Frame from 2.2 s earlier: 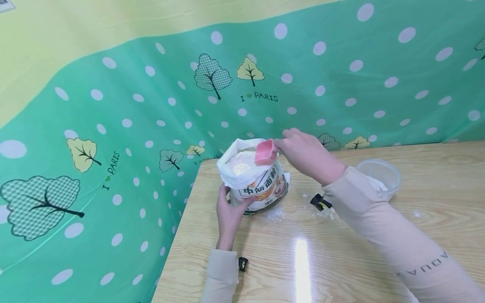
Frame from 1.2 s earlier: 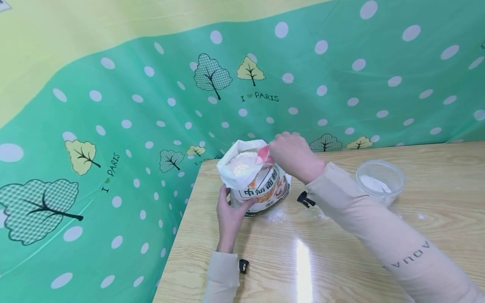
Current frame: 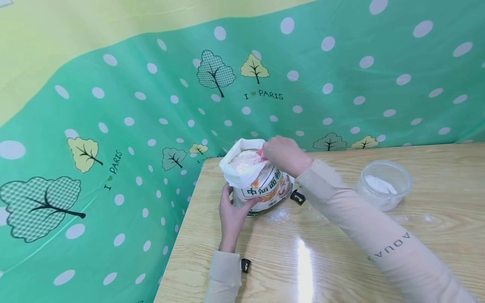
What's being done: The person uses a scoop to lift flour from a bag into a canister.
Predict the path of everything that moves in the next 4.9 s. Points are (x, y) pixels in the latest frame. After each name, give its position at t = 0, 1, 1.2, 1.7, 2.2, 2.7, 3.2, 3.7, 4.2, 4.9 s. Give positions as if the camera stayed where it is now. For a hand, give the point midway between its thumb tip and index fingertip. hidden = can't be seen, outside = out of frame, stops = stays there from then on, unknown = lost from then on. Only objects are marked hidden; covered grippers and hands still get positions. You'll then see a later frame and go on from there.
pink plastic scoop: (261, 154) (258, 156) (256, 157) (255, 159) (256, 159) (253, 162) (253, 162) (254, 160) (261, 155) (268, 154)
right hand: (265, 157) (257, 160) (254, 160) (253, 162) (256, 159) (258, 157) (259, 155) (260, 154) (271, 149) (279, 146)

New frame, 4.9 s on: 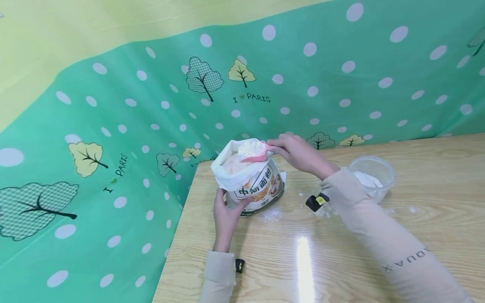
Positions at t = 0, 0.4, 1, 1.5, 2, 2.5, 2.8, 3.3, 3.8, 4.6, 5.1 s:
pink plastic scoop: (256, 154) (259, 153) (263, 153) (267, 153) (275, 152) (282, 150) (287, 148) (294, 148) (301, 149) (320, 152) (327, 153)
right hand: (267, 146) (269, 146) (275, 147) (278, 148) (287, 147) (295, 146) (300, 145) (307, 146) (315, 148) (336, 152) (344, 153)

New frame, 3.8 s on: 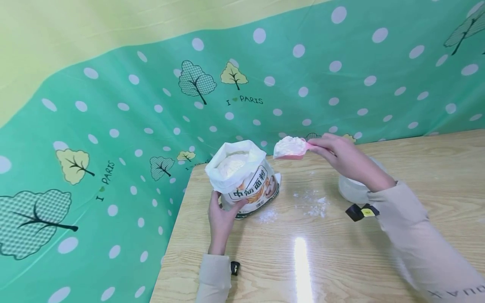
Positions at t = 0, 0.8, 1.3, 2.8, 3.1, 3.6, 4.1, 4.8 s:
pink plastic scoop: (294, 149) (312, 151) (319, 153) (351, 158) (356, 158) (364, 161) (374, 164) (382, 169)
right hand: (307, 147) (328, 151) (335, 152) (369, 157) (376, 159) (386, 161) (398, 164) (406, 167)

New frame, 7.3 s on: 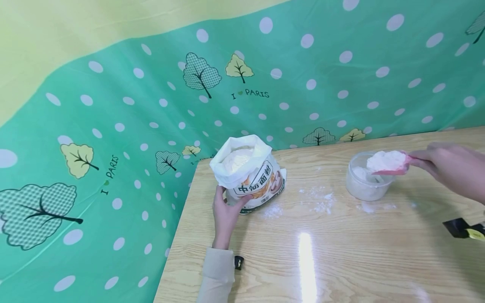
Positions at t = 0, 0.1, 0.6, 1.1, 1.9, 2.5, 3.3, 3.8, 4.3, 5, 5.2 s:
pink plastic scoop: (392, 164) (392, 162) (392, 163) (393, 163) (393, 162) (390, 162) (389, 161) (385, 154) (371, 151) (341, 146) (334, 145)
right hand: (414, 158) (412, 157) (409, 159) (409, 159) (409, 161) (408, 160) (409, 156) (408, 153) (392, 150) (360, 146) (352, 145)

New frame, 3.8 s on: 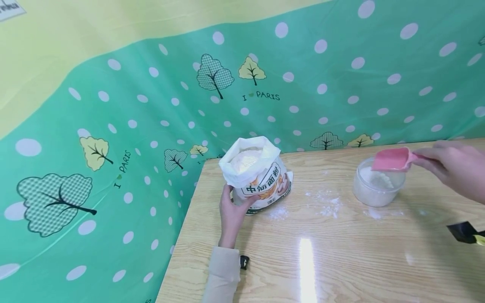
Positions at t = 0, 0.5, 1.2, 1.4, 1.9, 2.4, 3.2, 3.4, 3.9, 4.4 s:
pink plastic scoop: (395, 160) (381, 156) (351, 150) (344, 149) (326, 145) (309, 145) (284, 144) (280, 145) (273, 147) (267, 149)
right hand: (418, 159) (402, 155) (370, 150) (362, 149) (342, 147) (322, 146) (296, 143) (291, 143) (282, 145) (274, 147)

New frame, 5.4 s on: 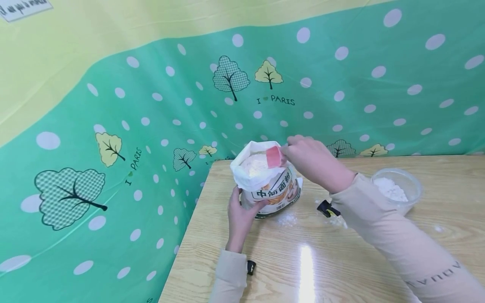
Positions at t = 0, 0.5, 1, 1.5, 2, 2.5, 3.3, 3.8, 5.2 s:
pink plastic scoop: (276, 157) (273, 153) (270, 153) (267, 152) (266, 152) (263, 154) (259, 156) (258, 159) (263, 163)
right hand: (284, 160) (281, 153) (279, 152) (276, 152) (275, 152) (271, 152) (261, 161) (259, 160) (265, 160)

